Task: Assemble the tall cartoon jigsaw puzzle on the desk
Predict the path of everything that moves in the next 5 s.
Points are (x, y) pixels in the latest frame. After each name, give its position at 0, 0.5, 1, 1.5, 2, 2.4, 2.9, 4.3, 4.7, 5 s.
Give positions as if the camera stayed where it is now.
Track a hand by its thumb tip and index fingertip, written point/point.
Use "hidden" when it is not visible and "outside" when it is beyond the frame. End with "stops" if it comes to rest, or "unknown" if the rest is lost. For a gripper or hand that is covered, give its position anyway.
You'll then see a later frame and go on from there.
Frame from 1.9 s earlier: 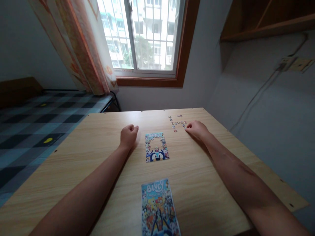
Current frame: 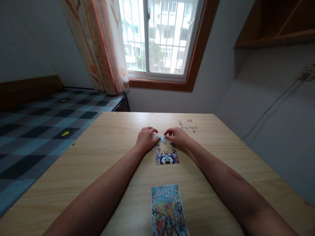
small blue patterned jigsaw piece: (183, 130) (183, 130) (183, 130) (183, 130) (182, 131) (178, 131) (173, 133) (168, 139) stops
left hand: (159, 138)/(158, 133) (159, 138)/(158, 134) (159, 138)/(158, 134) (159, 137)/(158, 134) (154, 128)/(154, 129) (154, 128)/(154, 129) (155, 130)/(155, 130) (161, 142)/(166, 143) stops
right hand: (165, 137)/(164, 136) (164, 143)/(165, 141) (164, 142)/(164, 141) (185, 124)/(185, 125) (182, 131)/(184, 131) (179, 131)/(177, 131) (175, 134)/(174, 132) (170, 139)/(167, 136) (170, 139)/(166, 136) (170, 140)/(165, 133)

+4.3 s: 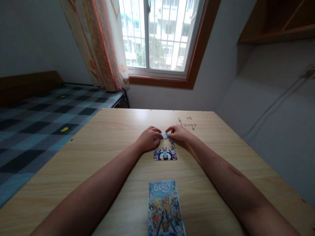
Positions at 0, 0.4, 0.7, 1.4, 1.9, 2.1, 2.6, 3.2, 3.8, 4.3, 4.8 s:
left hand: (160, 139)/(164, 140) (159, 139)/(164, 140) (159, 139)/(164, 140) (159, 139)/(164, 138) (165, 140)/(167, 138) (166, 141)/(168, 139) (165, 138)/(167, 136) (149, 126)/(150, 130) (144, 124)/(137, 130) (144, 124)/(137, 130) (141, 121)/(136, 129)
right hand: (168, 136)/(165, 133) (168, 136)/(164, 133) (169, 137)/(164, 130) (169, 134)/(166, 128) (172, 133)/(168, 127) (173, 133)/(169, 128) (173, 132)/(169, 128) (171, 134)/(167, 131) (179, 123)/(177, 123) (201, 118)/(197, 125) (194, 122)/(190, 131)

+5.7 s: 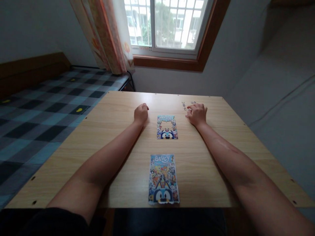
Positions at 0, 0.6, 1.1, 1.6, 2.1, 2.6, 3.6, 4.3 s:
small dark multicolored jigsaw piece: (184, 105) (184, 105) (184, 105) (184, 105) (181, 104) (179, 102) (165, 125) (165, 125)
left hand: (144, 103)/(148, 110) (152, 107)/(151, 109) (150, 108)/(151, 110) (150, 108)/(151, 110) (150, 108)/(151, 110) (150, 108)/(151, 109) (166, 130)/(166, 110) (165, 131)/(166, 111)
right hand: (190, 111)/(188, 108) (204, 110)/(206, 103) (202, 106)/(201, 102) (186, 101)/(187, 102) (183, 107)/(184, 105) (180, 105)/(181, 104) (168, 126)/(166, 127) (168, 127)/(165, 127)

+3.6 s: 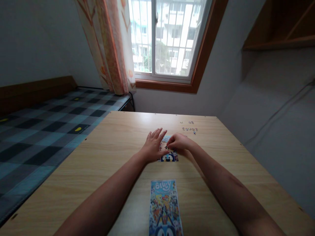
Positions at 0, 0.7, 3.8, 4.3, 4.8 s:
right hand: (169, 147)/(167, 148) (169, 148)/(166, 148) (198, 139)/(200, 146) (202, 136)/(200, 141) (201, 131)/(199, 135)

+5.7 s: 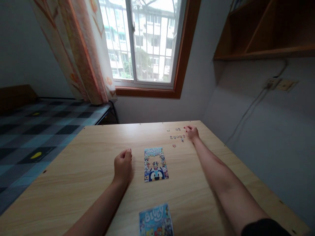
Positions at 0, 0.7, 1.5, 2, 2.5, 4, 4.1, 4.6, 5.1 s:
small colorful jigsaw piece: (181, 136) (181, 137) (186, 130) (156, 153) (153, 156) hidden hidden hidden hidden
left hand: (131, 150)/(128, 159) (132, 150)/(129, 159) (134, 148)/(132, 158) (138, 150)/(134, 161) (156, 164)/(151, 151) (155, 163)/(156, 159) (154, 161)/(156, 159) (139, 149)/(142, 163) (135, 151)/(138, 163)
right hand: (186, 127)/(184, 128) (182, 138)/(181, 137) (185, 130)/(188, 129) (160, 154)/(155, 156) (159, 161)/(153, 157) (174, 139)/(174, 140) (180, 140)/(180, 140) (183, 140)/(189, 140) (187, 130)/(188, 131)

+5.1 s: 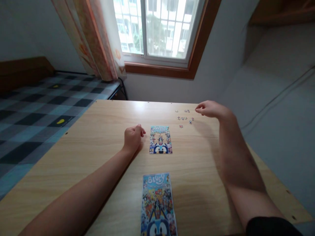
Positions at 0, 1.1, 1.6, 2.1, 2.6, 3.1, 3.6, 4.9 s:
small colorful jigsaw piece: (192, 119) (192, 119) (194, 119) (194, 116) (163, 131) (160, 132) stops
left hand: (140, 124)/(142, 135) (141, 121)/(143, 132) (141, 121)/(143, 132) (144, 123)/(145, 133) (161, 141)/(161, 137) stops
right hand: (196, 110)/(197, 111) (195, 119)/(193, 115) (194, 121)/(195, 119) (194, 119)/(197, 118) (164, 133)/(162, 132) (161, 133)/(160, 133) stops

